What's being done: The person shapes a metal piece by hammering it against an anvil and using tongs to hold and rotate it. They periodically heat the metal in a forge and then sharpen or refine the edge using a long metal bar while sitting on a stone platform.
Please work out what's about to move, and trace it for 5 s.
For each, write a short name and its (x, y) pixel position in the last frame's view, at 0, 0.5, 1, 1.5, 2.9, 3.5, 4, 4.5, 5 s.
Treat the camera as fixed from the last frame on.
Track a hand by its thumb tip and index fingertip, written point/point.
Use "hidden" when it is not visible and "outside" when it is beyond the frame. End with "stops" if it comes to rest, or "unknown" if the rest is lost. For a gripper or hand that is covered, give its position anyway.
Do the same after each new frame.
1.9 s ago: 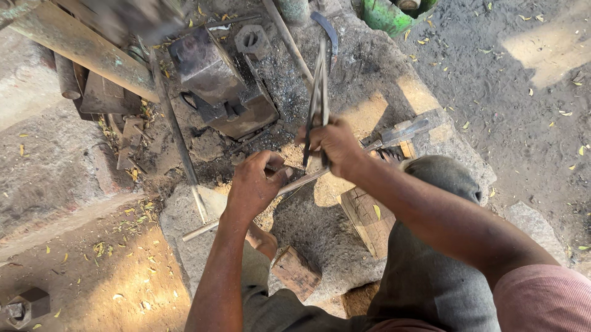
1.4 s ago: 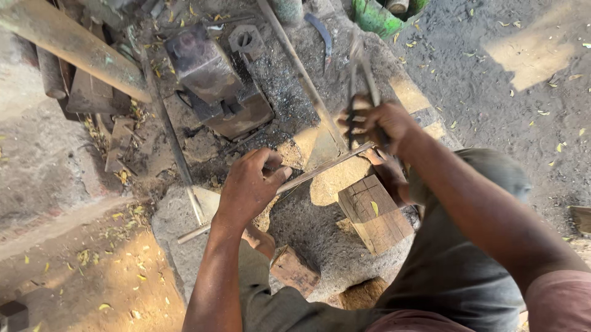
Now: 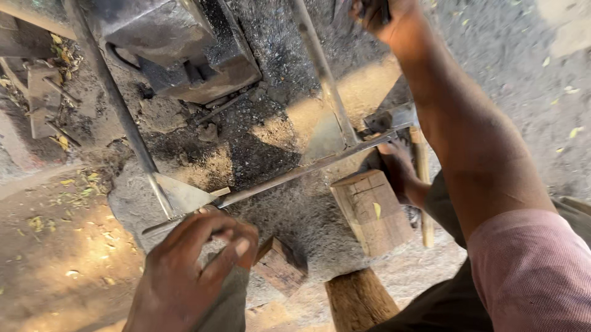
long metal tongs: hidden (379, 97) (280, 46) (277, 63) (262, 75) (243, 76) (252, 78) (263, 75) (279, 72)
curved forged sickle blade: hidden (314, 48) (197, 11) (173, 34) outside (140, 6) hidden hidden hidden
left hand: (241, 242)/(232, 221) (285, 240)/(272, 209) (293, 249)/(270, 224) (292, 243)/(285, 220) (268, 139)/(256, 139) (268, 87)/(278, 99) (269, 86)/(280, 100) (283, 89)/(295, 98) (300, 87)/(312, 94)

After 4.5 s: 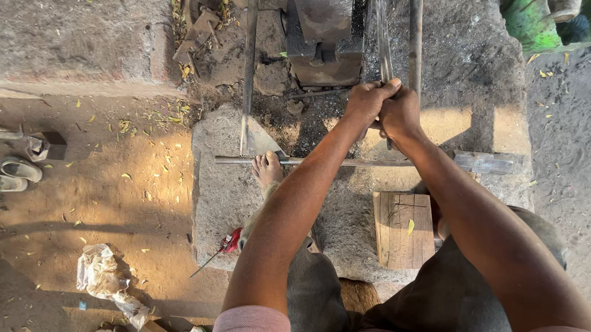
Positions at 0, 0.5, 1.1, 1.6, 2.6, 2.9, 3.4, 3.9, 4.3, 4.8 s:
long metal tongs: (386, 66) (397, 69) (428, 68) (445, 82) (408, 74) (399, 69) (396, 68) (407, 69) (410, 74) (419, 80)
curved forged sickle blade: hidden hidden outside (385, 1) outside outside outside outside (360, 4) (363, 10)
left hand: (396, 81)/(395, 95) (408, 85)/(408, 98) (448, 83)/(444, 101) (472, 94)/(459, 110) (426, 91)/(422, 108) (415, 85)/(412, 103) (411, 83)/(412, 100) (423, 83)/(424, 102) (428, 88)/(428, 106) (441, 91)/(438, 113)
right hand: (380, 93)/(376, 99) (393, 98)/(389, 102) (429, 101)/(430, 110) (453, 115)/(449, 121) (406, 105)/(405, 115) (398, 100)/(396, 110) (400, 99)/(394, 106) (408, 101)/(405, 108) (409, 105)/(408, 115) (423, 112)/(421, 121)

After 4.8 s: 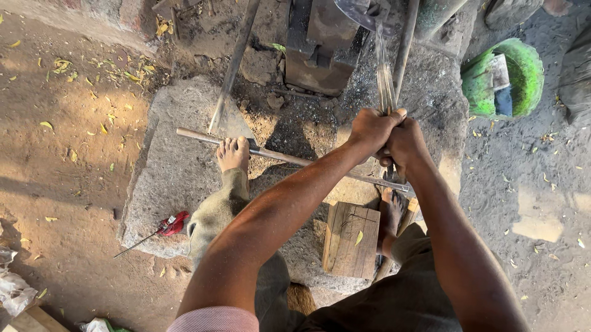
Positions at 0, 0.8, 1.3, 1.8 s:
left hand: (402, 112)/(395, 131) (415, 121)/(406, 137) (409, 120)/(400, 137) (396, 110)/(388, 130)
right hand: (383, 126)/(379, 133) (396, 135)/(391, 142) (390, 133)/(386, 140) (376, 126)/(372, 132)

